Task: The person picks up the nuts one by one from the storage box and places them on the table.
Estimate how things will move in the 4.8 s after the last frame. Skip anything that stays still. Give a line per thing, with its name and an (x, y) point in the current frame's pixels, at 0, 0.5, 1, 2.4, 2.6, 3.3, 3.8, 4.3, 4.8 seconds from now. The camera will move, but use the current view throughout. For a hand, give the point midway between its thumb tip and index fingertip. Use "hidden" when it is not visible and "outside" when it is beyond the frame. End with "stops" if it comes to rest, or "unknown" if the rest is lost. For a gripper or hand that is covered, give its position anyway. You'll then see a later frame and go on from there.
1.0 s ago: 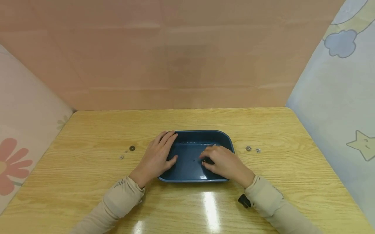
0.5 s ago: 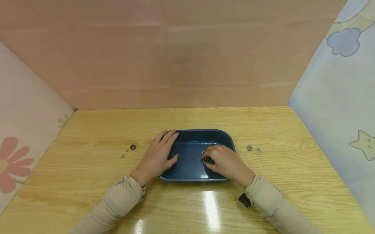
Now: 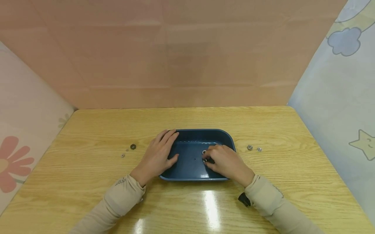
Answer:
small silver nut: (205, 160) (205, 161) (205, 160) (207, 156) (209, 155) (225, 150) (240, 148) (253, 148) (263, 147)
right hand: (207, 164) (207, 165) (206, 164) (209, 159) (212, 159) (228, 152) (244, 150) (256, 150) (268, 148)

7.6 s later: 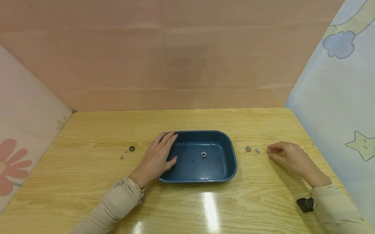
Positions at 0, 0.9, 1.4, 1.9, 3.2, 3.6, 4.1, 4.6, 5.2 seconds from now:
right hand: (273, 154) (264, 150) (256, 150) (248, 147) (224, 152) (217, 154) (210, 154) (206, 155) (203, 155)

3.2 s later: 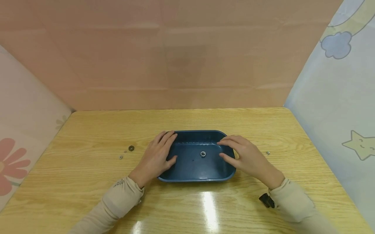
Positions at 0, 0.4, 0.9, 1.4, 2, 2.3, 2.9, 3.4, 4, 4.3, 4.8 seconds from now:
large silver nut: (203, 154) (203, 154) (203, 154) (203, 154) (203, 154) (203, 154) (204, 154) (204, 154) (203, 152) (207, 147) (223, 145)
right hand: (223, 152) (216, 153) (209, 153) (205, 155) (203, 155) (204, 157) (205, 158) (205, 158) (204, 155) (209, 151) (225, 147)

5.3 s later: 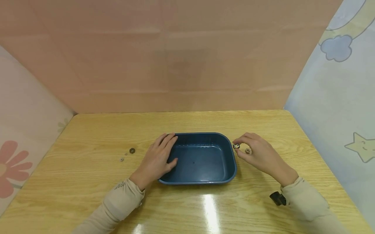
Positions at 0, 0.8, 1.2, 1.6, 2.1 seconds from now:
large silver nut: (236, 146) (254, 152) (260, 155) (263, 159) hidden
right hand: (239, 149) (256, 155) (263, 158) (265, 161) unknown

